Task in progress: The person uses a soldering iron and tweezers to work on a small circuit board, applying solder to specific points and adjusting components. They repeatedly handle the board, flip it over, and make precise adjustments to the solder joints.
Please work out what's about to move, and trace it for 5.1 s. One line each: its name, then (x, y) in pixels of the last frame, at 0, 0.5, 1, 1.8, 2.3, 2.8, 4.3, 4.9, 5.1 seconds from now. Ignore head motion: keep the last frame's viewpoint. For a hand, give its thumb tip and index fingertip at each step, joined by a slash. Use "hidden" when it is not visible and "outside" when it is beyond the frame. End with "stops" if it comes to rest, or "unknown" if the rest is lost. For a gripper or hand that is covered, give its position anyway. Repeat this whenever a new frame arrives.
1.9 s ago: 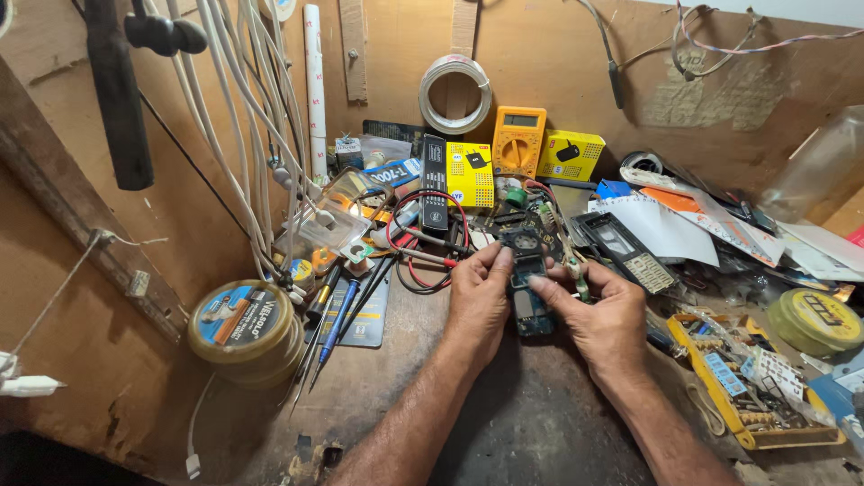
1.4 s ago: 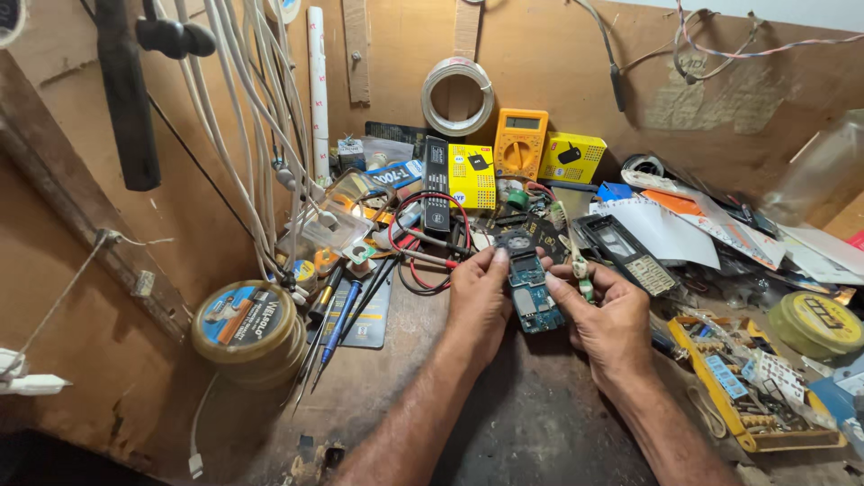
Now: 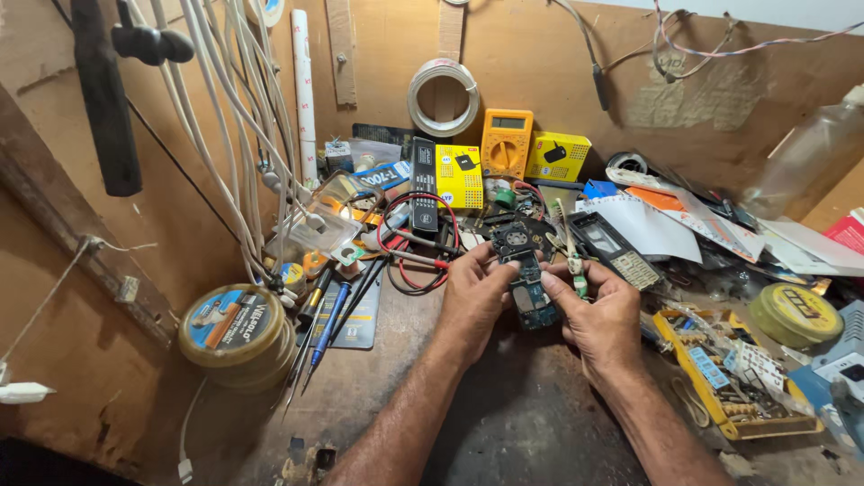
blue phone circuit board: (525, 278) (528, 276) (527, 276) (526, 278) (524, 282) (522, 284) (531, 288) (536, 299) (538, 302)
green and white toothbrush: (572, 258) (579, 253) (578, 255) (574, 256) (570, 259) (567, 258) (593, 289) (630, 298) (630, 298)
right hand: (547, 278)/(547, 270) (552, 271)/(556, 265) (552, 273)/(557, 266) (549, 274)/(552, 267) (546, 278)/(548, 270) (545, 278)/(547, 270) (580, 300)/(599, 292) (756, 280)/(760, 273) (784, 322)/(788, 316)

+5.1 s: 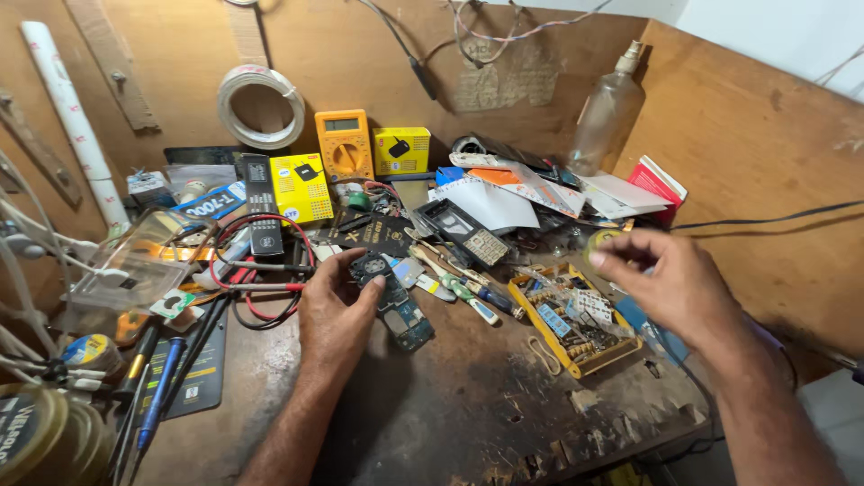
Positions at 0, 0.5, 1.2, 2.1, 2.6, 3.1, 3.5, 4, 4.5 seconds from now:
small thin metal blade: hidden hidden hidden hidden hidden hidden (522, 205) (543, 246) (525, 240)
left hand: (380, 278)/(364, 251) (380, 276)/(365, 244) (495, 259)/(502, 266) (478, 275)/(488, 279) (521, 289)/(543, 265) (540, 280)/(560, 280) (520, 214)/(521, 200) (539, 254)/(542, 238) (519, 247)/(520, 234)
right hand: (597, 263)/(601, 256) (606, 293)/(608, 280) (564, 335)/(609, 276) (592, 317)/(602, 311) (582, 297)/(587, 294) (594, 297)/(601, 289) (563, 326)/(597, 280) (596, 309)/(604, 287) (582, 323)/(590, 294)

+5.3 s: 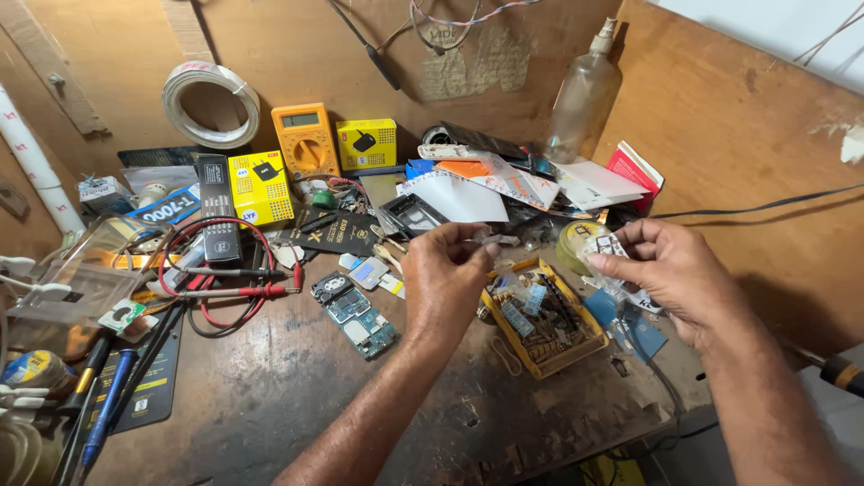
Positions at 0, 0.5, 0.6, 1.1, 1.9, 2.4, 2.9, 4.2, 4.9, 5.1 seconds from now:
blue phone circuit board: (355, 316) (355, 316) (355, 316) (355, 316) (355, 316) (355, 316) (355, 316) (347, 326) (319, 325) (318, 323)
white keypad dome sheet: (616, 265) (579, 267) (565, 272) (536, 297) stops
small thin metal blade: (497, 240) (504, 265) (491, 267) (427, 275) (322, 288) (314, 289) (335, 291) (365, 285) (348, 300) (348, 297)
left hand: (492, 248)/(480, 233) (500, 267)/(499, 250) (507, 279)/(506, 262) (494, 303)/(487, 271) (320, 297)/(324, 277) (311, 296)/(320, 277) (320, 301)/(340, 279) (330, 341)/(324, 290) (299, 335)/(285, 278) (297, 336)/(282, 290)
right hand: (597, 262)/(604, 246) (570, 274)/(576, 261) (559, 278)/(563, 265) (546, 283)/(557, 266) (409, 280)/(408, 270) (399, 282)/(411, 277) (405, 281)/(413, 268) (370, 289)/(364, 278) (358, 307)/(356, 296) (360, 300)/(356, 294)

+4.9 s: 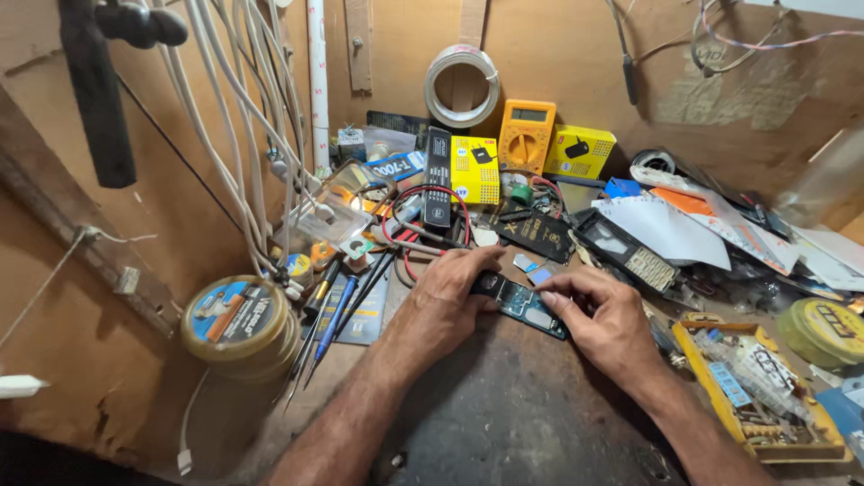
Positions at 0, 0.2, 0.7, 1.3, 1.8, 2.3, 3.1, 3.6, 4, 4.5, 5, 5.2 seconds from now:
left hand: (493, 306)/(500, 252) (491, 307)/(496, 262) (493, 307)/(492, 264) (495, 307)/(486, 261) (492, 306)/(490, 260) (493, 305)/(490, 260) (494, 302)/(488, 264) stops

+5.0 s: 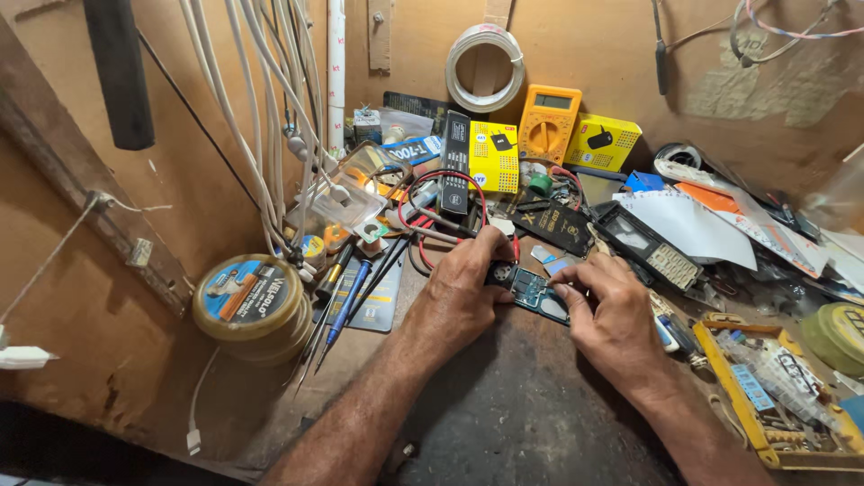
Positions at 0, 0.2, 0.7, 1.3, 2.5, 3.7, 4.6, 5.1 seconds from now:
small thin metal blade: (547, 283) (542, 287) (546, 284) (549, 279) (538, 276) (538, 278) (537, 267) (536, 267)
left hand: (507, 295)/(502, 253) (507, 296)/(501, 255) (506, 294)/(499, 254) (514, 301)/(505, 253) (517, 304)/(515, 263) (516, 301)/(513, 265) (516, 301)/(503, 235) (514, 300)/(501, 234)
right hand: (558, 290)/(558, 279) (554, 295)/(555, 285) (560, 300)/(554, 286) (560, 288)/(562, 276) (548, 284)/(548, 271) (546, 282)/(547, 273) (545, 275)/(546, 264) (543, 271)/(544, 260)

